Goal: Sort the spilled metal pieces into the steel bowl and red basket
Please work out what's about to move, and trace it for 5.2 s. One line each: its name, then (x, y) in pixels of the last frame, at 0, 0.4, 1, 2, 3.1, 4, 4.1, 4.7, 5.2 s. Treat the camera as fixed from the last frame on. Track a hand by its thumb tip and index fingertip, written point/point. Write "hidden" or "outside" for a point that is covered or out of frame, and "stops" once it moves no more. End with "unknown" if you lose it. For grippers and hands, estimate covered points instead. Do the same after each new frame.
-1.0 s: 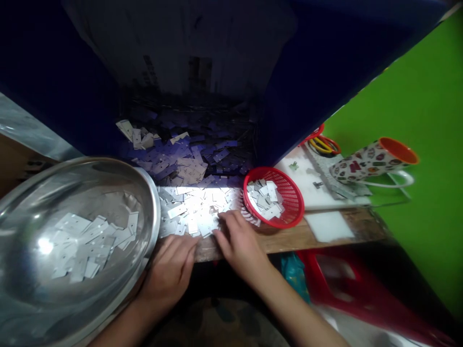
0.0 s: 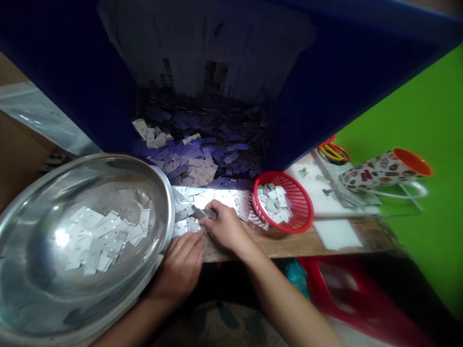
handful of metal pieces: (201, 214) (219, 201) (212, 210) (212, 210) (209, 222) (222, 236) (222, 241) stops
flat metal piece: hidden hidden hidden hidden hidden hidden hidden (233, 222) (287, 218)
left hand: (199, 254)/(208, 241) (210, 227)/(203, 207) (218, 214)/(218, 211) (217, 212)/(218, 209) (217, 226)/(217, 225) (229, 237)/(231, 234) (229, 237)/(228, 241) (228, 238)/(232, 233) (221, 238)/(225, 231)
right hand: (203, 220)/(205, 214) (218, 198)/(222, 193) (219, 208)/(218, 205) (229, 267)/(216, 267) (242, 246)/(240, 245) (242, 242)/(235, 226) (233, 242)/(226, 228) (244, 226)/(241, 238) (281, 225)/(290, 204)

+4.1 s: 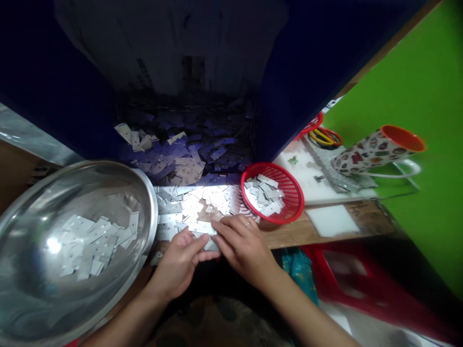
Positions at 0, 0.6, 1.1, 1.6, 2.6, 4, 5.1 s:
flat metal piece: hidden (217, 218) (268, 209) hidden hidden hidden hidden
flat metal piece: hidden hidden hidden hidden (212, 239) (210, 225) (216, 223)
left hand: (211, 233)/(211, 237) (211, 234)/(216, 229) (205, 235)/(210, 227) (203, 234)/(208, 220) (199, 232)/(207, 220) (198, 230)/(201, 211) (192, 218)/(203, 212)
right hand: (217, 237)/(210, 224) (226, 221)/(225, 233) (262, 217)/(270, 195) (231, 244)/(222, 243) (231, 245)/(221, 237) (225, 235)/(223, 237) (223, 232)/(224, 239)

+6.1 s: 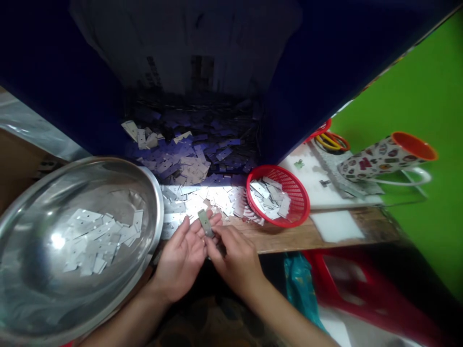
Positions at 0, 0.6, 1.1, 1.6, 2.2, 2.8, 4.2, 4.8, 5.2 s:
flat metal piece: (205, 224) (231, 207) hidden hidden hidden hidden hidden hidden hidden
flat metal piece: (210, 254) (210, 254) (203, 246) (209, 239) hidden hidden hidden hidden hidden
flat metal piece: hidden hidden (196, 228) (196, 228) (196, 228) (198, 231) (142, 248) hidden hidden
left hand: (192, 216)/(211, 210) (189, 217)/(213, 214) (190, 262)/(190, 280) (201, 258)/(208, 259) (204, 260)/(215, 259) (199, 247)/(208, 240) unknown
right hand: (213, 238)/(210, 230) (237, 214)/(234, 225) (212, 260)/(212, 251) (218, 239)/(219, 253) (222, 227)/(218, 226) (214, 238)/(208, 238) (170, 247)/(163, 245) (276, 210)/(252, 222) (269, 223)/(257, 226)

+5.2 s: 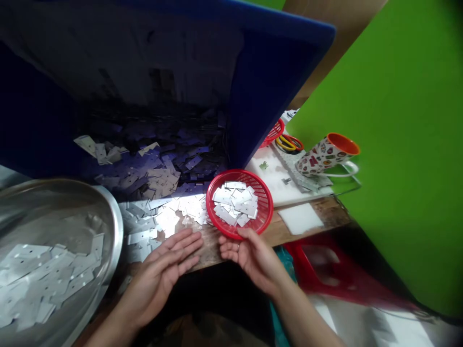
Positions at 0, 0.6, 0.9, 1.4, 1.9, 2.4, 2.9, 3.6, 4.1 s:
red plastic basket: (239, 204) (189, 262) (192, 275) (190, 280) (213, 249) (238, 204) stops
left hand: (182, 245)/(192, 230) (169, 259)/(157, 232) (164, 269)/(159, 245) (159, 277)/(155, 247) (186, 252)/(179, 227) (205, 232)/(206, 221) (169, 255)/(177, 239) (163, 250)/(168, 233) (164, 250)/(170, 235)
right hand: (236, 227)/(224, 232) (213, 280)/(215, 304) (237, 224)/(232, 206) (196, 218)/(190, 199) (253, 205)/(243, 200) (260, 199)/(263, 192) (161, 187)/(172, 178) (132, 194)/(144, 191) (135, 189)/(140, 188)

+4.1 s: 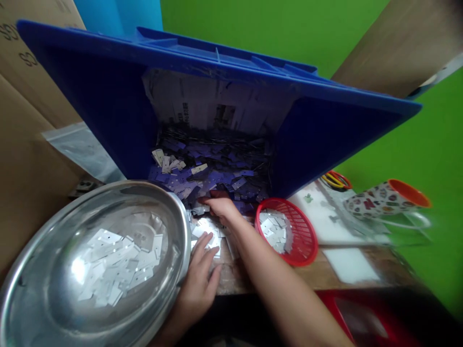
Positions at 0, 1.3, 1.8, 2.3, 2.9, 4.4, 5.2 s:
handful of metal pieces: (200, 207) (224, 267) (227, 282) (227, 281) (225, 277) (220, 266) (226, 276)
left hand: (215, 265)/(221, 251) (216, 243)/(232, 239) (232, 267)/(233, 253) (232, 274)/(233, 252) (230, 271)/(229, 247) (211, 245)/(225, 236) (224, 256)/(232, 250)
right hand: (194, 200)/(197, 200) (226, 279)/(224, 249) (223, 231)/(217, 219) (244, 250)/(240, 245) (249, 261)/(256, 254) (217, 290)/(221, 263) (231, 275)/(225, 251)

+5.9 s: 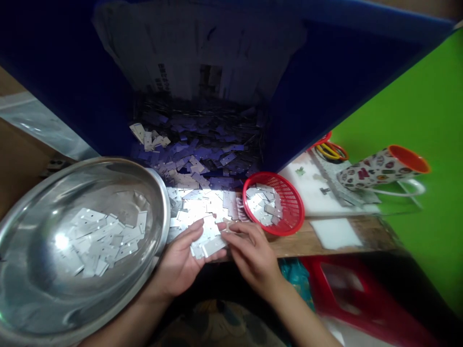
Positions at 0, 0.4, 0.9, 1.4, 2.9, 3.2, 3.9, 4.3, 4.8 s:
flat metal piece: hidden hidden (220, 232) (195, 223) hidden hidden hidden hidden hidden
flat metal piece: hidden hidden hidden hidden (223, 218) (270, 198) hidden hidden hidden
flat metal piece: hidden hidden hidden hidden hidden hidden (218, 224) (224, 222) (264, 203)
left hand: (205, 229)/(212, 217) (208, 229)/(213, 216) (204, 225)/(208, 213) (207, 230)/(208, 217) (198, 222)/(204, 213) (202, 224)/(205, 214) (205, 228)/(210, 220) (201, 224)/(209, 220) (207, 231)/(210, 221)
right hand: (237, 245)/(222, 236) (225, 240)/(228, 227) (235, 236)/(226, 225) (211, 231)/(208, 220) (224, 219)/(224, 230) (271, 210)/(268, 201) (235, 222)/(229, 221) (235, 218)/(230, 222) (266, 211)/(262, 198)

